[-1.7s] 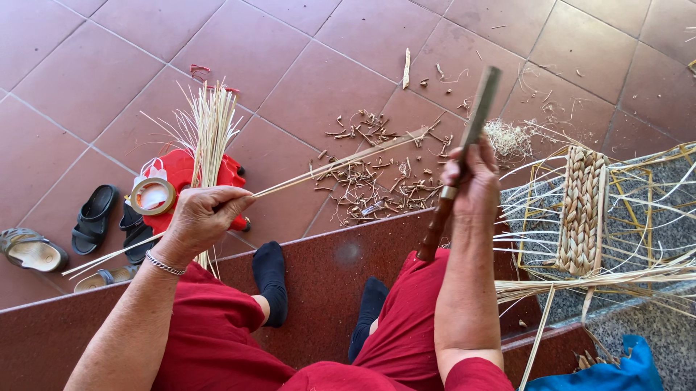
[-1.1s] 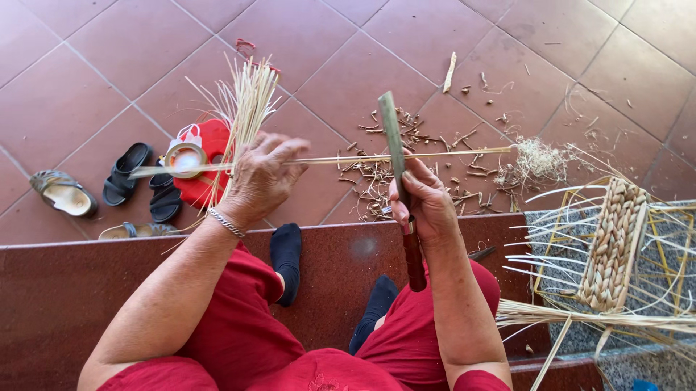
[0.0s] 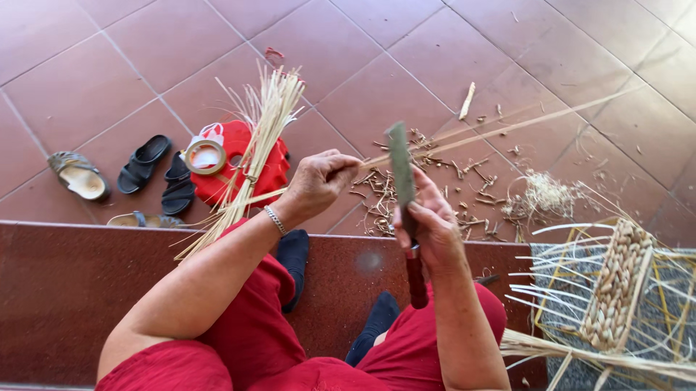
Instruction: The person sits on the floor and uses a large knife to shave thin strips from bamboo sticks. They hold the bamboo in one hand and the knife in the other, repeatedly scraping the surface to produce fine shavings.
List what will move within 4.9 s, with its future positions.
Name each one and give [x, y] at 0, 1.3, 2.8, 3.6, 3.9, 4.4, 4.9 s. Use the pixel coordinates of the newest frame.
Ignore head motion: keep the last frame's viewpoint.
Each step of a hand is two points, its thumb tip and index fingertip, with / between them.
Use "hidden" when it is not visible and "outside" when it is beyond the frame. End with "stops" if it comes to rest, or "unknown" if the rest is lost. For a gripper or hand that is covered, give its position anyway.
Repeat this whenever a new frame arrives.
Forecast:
large knife with wooden handle: [408, 215] [439, 216] [387, 218] [415, 214] [459, 215] [497, 220] [419, 216]
pair of thin bamboo strips: [402, 155] [365, 183] [336, 180] [366, 184] [354, 185] [323, 178] [341, 180]
left hand: [354, 172]/[358, 165] [319, 189]/[320, 186] [343, 186]/[347, 175] [332, 190]/[336, 188] [310, 190]/[316, 185] [274, 182]/[282, 177] [298, 187]/[302, 188]
right hand: [411, 202]/[407, 165] [450, 200]/[445, 173] [394, 197]/[386, 169] [421, 199]/[416, 172] [471, 201]/[465, 176] [515, 204]/[513, 184] [431, 200]/[424, 170]

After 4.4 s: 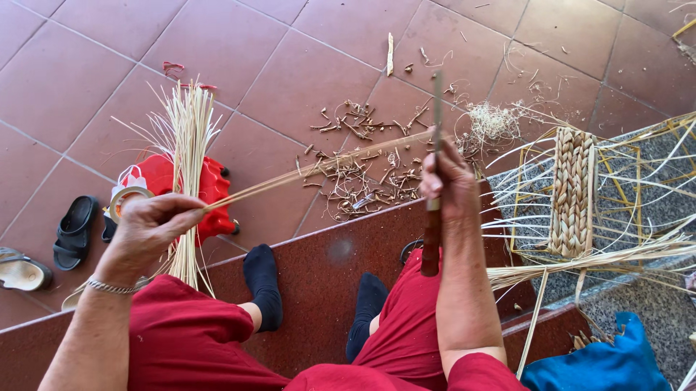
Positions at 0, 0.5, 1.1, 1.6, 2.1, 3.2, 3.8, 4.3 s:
large knife with wooden handle: [434, 174] [352, 199] [305, 225] [308, 218] [324, 207] [393, 169] [351, 194] [423, 158]
pair of thin bamboo strips: [250, 191] [263, 190] [265, 212] [272, 208] [273, 208] [235, 225] [234, 231] [219, 228]
left hand: [198, 214]/[205, 206] [225, 211]/[231, 210] [280, 202]/[286, 199] [281, 208]/[281, 207] [282, 204]/[287, 207] [261, 209]/[265, 209] [268, 216]/[273, 216] [254, 203]/[258, 203]
right hand: [444, 152]/[438, 133] [355, 180]/[342, 151] [302, 210]/[291, 187] [308, 205]/[306, 189] [322, 192]/[321, 180] [400, 154]/[392, 145] [350, 179]/[351, 164] [432, 138]/[427, 130]

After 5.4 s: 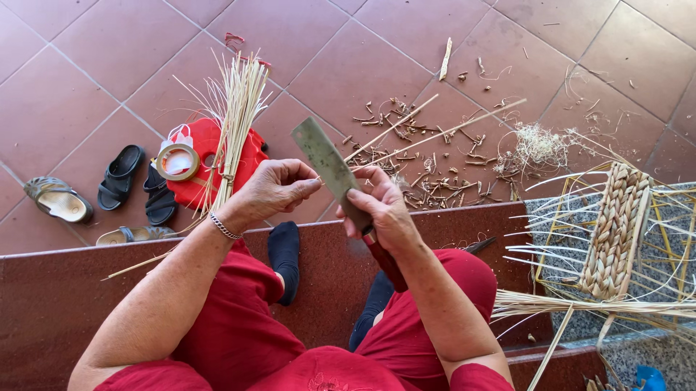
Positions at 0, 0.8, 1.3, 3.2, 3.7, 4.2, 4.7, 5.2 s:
large knife with wooden handle: [352, 205] [430, 177] [363, 194] hidden [553, 221] [579, 333] [567, 325] [592, 317]
pair of thin bamboo strips: [304, 185] [274, 194] [289, 196] outside hidden hidden hidden hidden
long flat bamboo strip: [549, 353] [549, 353] [549, 353] [549, 353] [549, 353] [549, 353] [534, 351] [549, 360]
left hand: [316, 183]/[318, 187] [294, 187]/[296, 190] [323, 183]/[325, 185] outside unknown
right hand: [354, 190]/[352, 174] [439, 160]/[443, 148] [364, 180]/[368, 166] unknown

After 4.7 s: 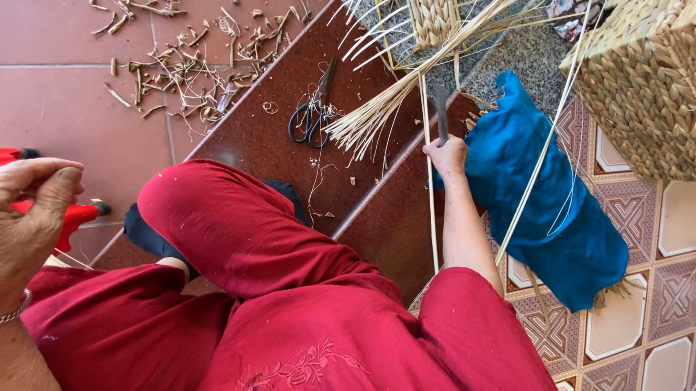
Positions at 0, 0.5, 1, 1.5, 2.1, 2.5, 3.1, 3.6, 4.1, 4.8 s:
large knife with wooden handle: [443, 136] [445, 123] [132, 125] [161, 102] [168, 144] [108, 146] [43, 186] [42, 184] [38, 187] [39, 193]
long flat bamboo strip: [430, 179] [429, 194] [124, 224] hidden outside outside outside outside outside outside
left hand: [76, 169]/[78, 165] [84, 186]/[82, 175] outside outside [9, 175]/[3, 170] [11, 177]/[9, 164] [5, 178]/[11, 166] [12, 182]/[17, 172] [4, 188]/[10, 181] [12, 191]/[7, 192]
right hand: [426, 146]/[434, 147] [415, 139]/[419, 137] [153, 173]/[150, 165] [102, 52]/[107, 85] [144, 128]/[115, 94] [82, 111]/[55, 124] [17, 154]/outside [25, 157]/outside [34, 165]/outside [38, 171]/outside

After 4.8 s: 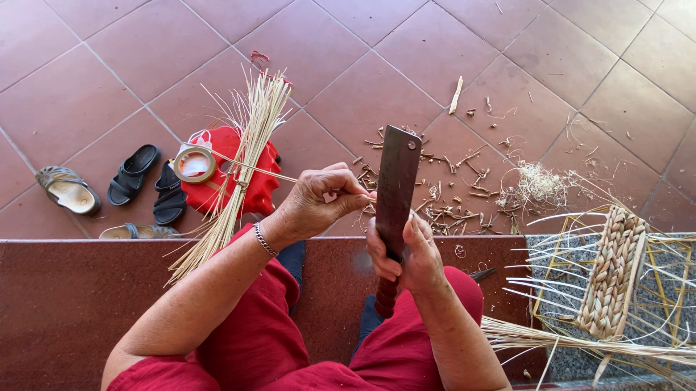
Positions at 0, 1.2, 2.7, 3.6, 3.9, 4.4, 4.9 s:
large knife with wooden handle: [391, 222] [405, 233] [415, 228] [421, 193] [421, 204] [420, 198] [420, 185]
long flat bamboo strip: [274, 175] [245, 202] [302, 216] [368, 212] [360, 223] [364, 227] [367, 222]
left hand: [368, 204]/[362, 200] [362, 213]/[355, 213] [377, 215]/[378, 216] [385, 181]/[382, 172] [412, 188]/[401, 157] [417, 169]/[401, 159] [403, 172]/[397, 168]
right hand: [415, 220]/[373, 194] [429, 216]/[363, 209] [443, 217]/[383, 208] [406, 189]/[402, 180] [406, 197]/[397, 191] [404, 198]/[397, 195] [404, 190]/[397, 182]

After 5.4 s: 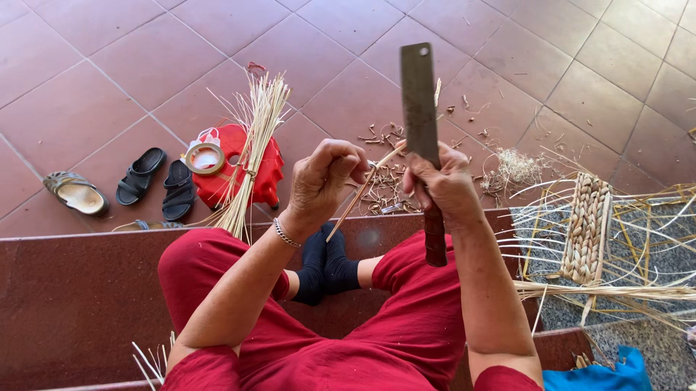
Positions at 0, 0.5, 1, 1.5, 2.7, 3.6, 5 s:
large knife with wooden handle: [425, 155] [455, 162] [448, 164] [368, 210] [376, 212] [367, 214] [412, 142]
long flat bamboo strip: [367, 182] [354, 184] [338, 193] [352, 181] [344, 208] [324, 217] [368, 155]
left hand: [355, 159]/[355, 157] [246, 168]/[256, 169] [211, 173]/[222, 171] [296, 175]/[296, 167] [314, 199]/[319, 203] [250, 205]/[258, 208] [382, 145]/[379, 146]
right hand: [409, 153]/[403, 153] [443, 152]/[439, 150] [433, 163]/[427, 158] [358, 200]/[353, 198] [363, 204]/[360, 203] [358, 208]/[355, 206] [403, 145]/[416, 126]

